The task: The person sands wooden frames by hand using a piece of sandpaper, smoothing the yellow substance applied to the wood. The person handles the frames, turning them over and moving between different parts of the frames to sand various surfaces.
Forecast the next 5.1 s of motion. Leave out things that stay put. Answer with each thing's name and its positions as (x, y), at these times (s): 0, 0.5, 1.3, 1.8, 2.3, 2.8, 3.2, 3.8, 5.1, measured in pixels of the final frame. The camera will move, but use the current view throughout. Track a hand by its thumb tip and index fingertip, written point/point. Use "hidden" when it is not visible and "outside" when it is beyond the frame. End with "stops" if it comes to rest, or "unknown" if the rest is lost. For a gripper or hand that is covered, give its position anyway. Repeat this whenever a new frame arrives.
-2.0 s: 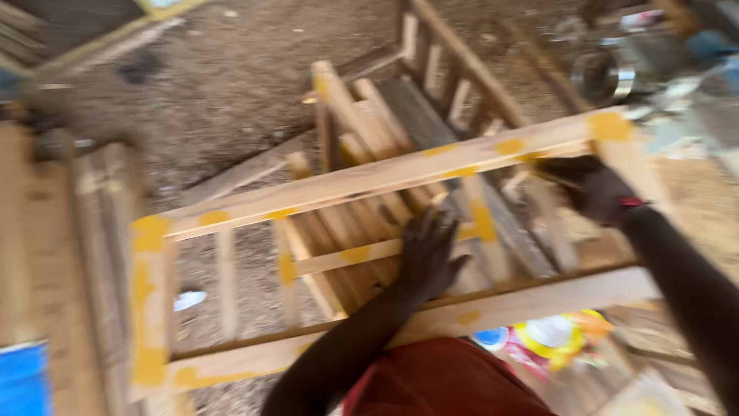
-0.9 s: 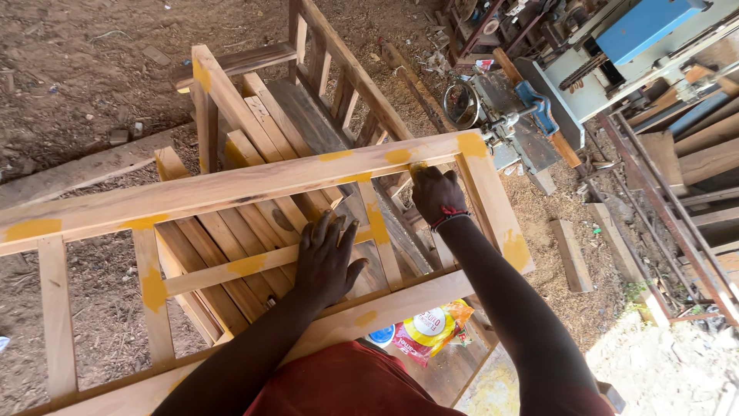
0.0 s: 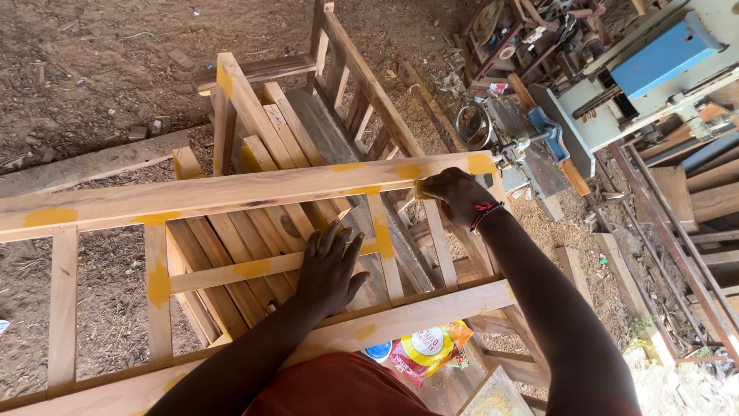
slatted wooden frame with yellow patches: (266, 267) (277, 259) (283, 263) (280, 266) (279, 265) (279, 266) (280, 264) (280, 259) (281, 276)
flat metal putty scraper: (430, 190) (466, 180) (438, 183) (448, 185) (447, 197) (453, 206) (456, 210) (468, 193) (443, 202)
left hand: (368, 276)/(360, 236) (371, 269)/(364, 229) (383, 267)/(372, 228) (380, 272)/(371, 232) (381, 271)/(370, 233) (378, 271)/(369, 235) (379, 270)/(369, 235) (377, 267)/(371, 232) (376, 282)/(369, 246)
right hand: (442, 201)/(424, 189) (471, 195)/(459, 185) (431, 197)/(432, 182) (446, 194)/(449, 190) (466, 182)/(448, 187) (449, 191)/(449, 192) (448, 197)/(452, 196) (470, 197)/(463, 185) (449, 205)/(438, 196)

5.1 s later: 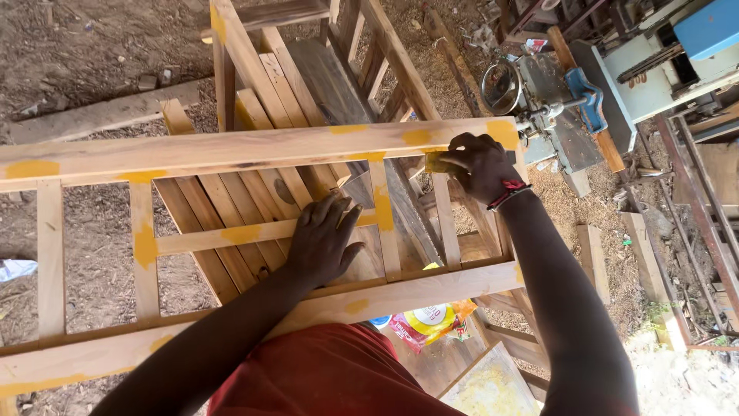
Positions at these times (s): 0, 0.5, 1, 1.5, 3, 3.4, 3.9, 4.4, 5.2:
slatted wooden frame with yellow patches: (260, 231) (257, 235) (256, 232) (255, 234) (273, 209) (299, 214) (274, 209) stops
flat metal putty scraper: (446, 164) (446, 157) (476, 159) (481, 190) (378, 309) (492, 346) (455, 298) (492, 328) (502, 300)
left hand: (363, 245)/(357, 206) (363, 247)/(357, 208) (361, 246)/(355, 208) (360, 248)/(353, 207) (354, 307)/(381, 246) (366, 320)/(401, 265) (341, 312)/(381, 261) (338, 315)/(378, 266) (344, 316)/(382, 265)
right hand: (452, 168)/(440, 156) (453, 164)/(440, 155) (481, 167)/(466, 157) (484, 181)/(470, 170) (369, 310)/(393, 293) (495, 350)/(515, 344) (446, 303)/(461, 290) (483, 334)/(491, 329) (493, 287)/(497, 296)

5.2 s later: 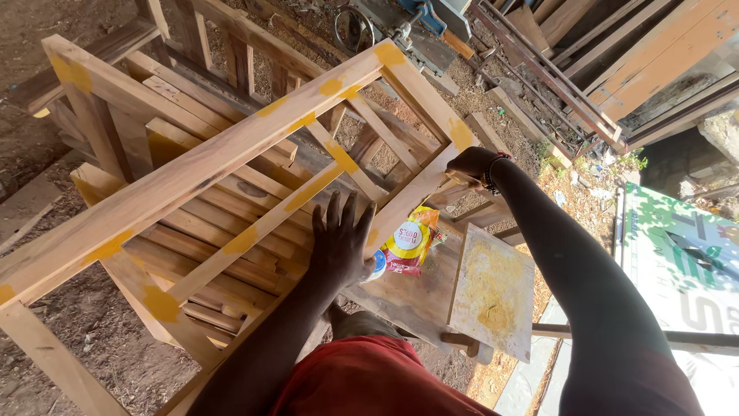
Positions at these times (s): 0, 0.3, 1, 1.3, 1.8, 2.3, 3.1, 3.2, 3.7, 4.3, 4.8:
slatted wooden frame with yellow patches: (256, 229) (256, 226) (268, 234) (267, 229) (280, 245) (274, 255) (251, 270) (245, 271) (234, 260) (215, 259) (185, 275)
flat metal putty scraper: (462, 177) (454, 188) (442, 213) (444, 212) (467, 189) (418, 160) (321, 213) (306, 228) (228, 287) outside outside
left hand: (371, 262)/(370, 201) (372, 261)/(369, 201) (387, 267)/(370, 201) (384, 267)/(370, 201) (397, 262)/(380, 204) (402, 264)/(373, 223) (226, 396)/(187, 387) outside outside outside outside
right hand: (450, 172)/(457, 178) (441, 181)/(445, 186) (435, 205)/(435, 211) (454, 202)/(438, 202) (479, 184)/(457, 169) (427, 158)/(409, 151) (334, 217)/(316, 208) (321, 232)/(304, 223) (242, 293)/(216, 288) outside outside

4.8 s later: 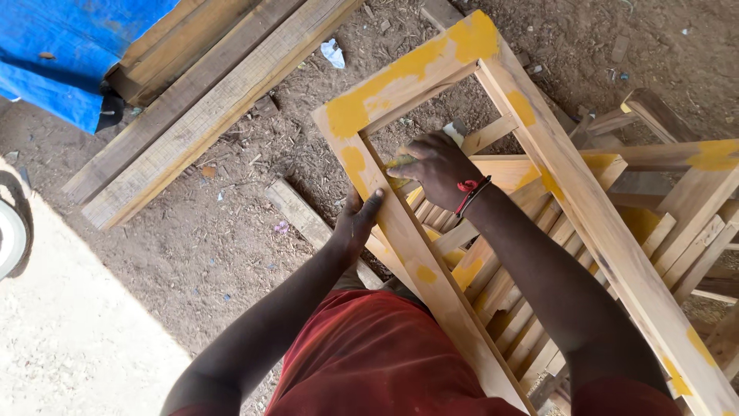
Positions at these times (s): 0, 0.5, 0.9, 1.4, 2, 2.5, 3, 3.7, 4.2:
slatted wooden frame with yellow patches: (554, 268) (539, 266) (539, 282) (532, 283) (530, 267) (523, 268) (523, 284) (535, 281) (548, 277)
flat metal putty scraper: (410, 168) (418, 166) (413, 184) (419, 197) (423, 158) (406, 157) (403, 199) (462, 232) (466, 221)
left hand: (378, 195)/(382, 182) (379, 205)/(377, 188) (385, 206)/(380, 189) (383, 200)/(377, 183) (375, 195)/(368, 179) (381, 202)/(371, 185) (377, 206)/(376, 193) (373, 186)/(375, 168) (385, 170)/(386, 163)
right hand: (419, 173)/(394, 171) (415, 182)/(405, 160) (403, 213)/(401, 185) (413, 223)/(407, 198) (417, 183)/(394, 173) (415, 171)/(396, 159) (398, 222)/(395, 199) (453, 246)/(452, 217) (457, 233)/(457, 203)

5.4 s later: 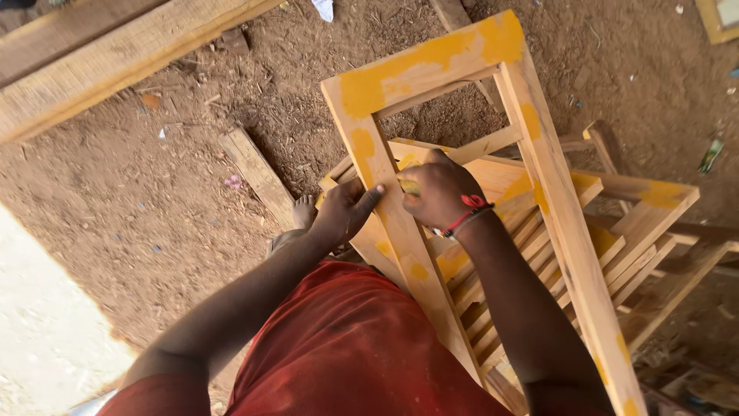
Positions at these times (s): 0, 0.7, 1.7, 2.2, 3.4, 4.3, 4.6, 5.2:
slatted wooden frame with yellow patches: (514, 283) (518, 283) (524, 265) (508, 272) (514, 284) (517, 272) (515, 274) (511, 284)
flat metal putty scraper: (413, 180) (456, 227) (454, 195) (445, 200) (454, 234) (456, 187) (469, 227) (500, 299)
left hand: (381, 190)/(375, 200) (404, 168)/(400, 158) (387, 224)/(378, 221) (383, 228)/(373, 225) (397, 234)/(385, 232) (400, 206)/(392, 203) (395, 204)/(384, 200) (434, 197)/(435, 181)
right hand: (408, 197)/(405, 177) (443, 238)/(445, 208) (450, 217)/(425, 205) (441, 201)/(417, 199) (442, 258)/(441, 234) (450, 209)/(448, 200) (460, 255)/(459, 243) (487, 310)/(501, 284)

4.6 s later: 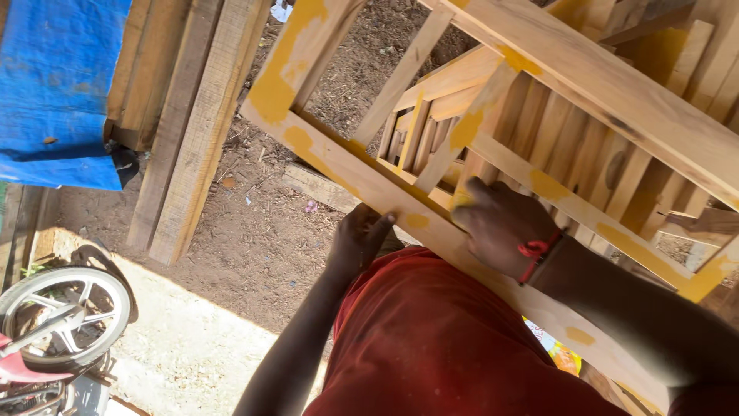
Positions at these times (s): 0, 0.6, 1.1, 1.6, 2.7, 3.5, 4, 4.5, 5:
slatted wooden frame with yellow patches: (572, 202) (576, 212) (600, 194) (692, 275) (692, 275) (692, 275) (692, 275) (649, 357) (621, 314)
flat metal putty scraper: (468, 199) (548, 251) (706, 335) hidden outside outside outside outside outside
left hand: (391, 217)/(385, 216) (425, 185)/(417, 169) (451, 166)/(451, 153) (533, 365)/(524, 346) outside/(493, 406) outside outside (522, 382)/(528, 390) (481, 321)/(485, 345)
right hand: (474, 232)/(466, 220) (540, 270)/(541, 234) (688, 347)/(722, 327) outside outside outside outside outside outside

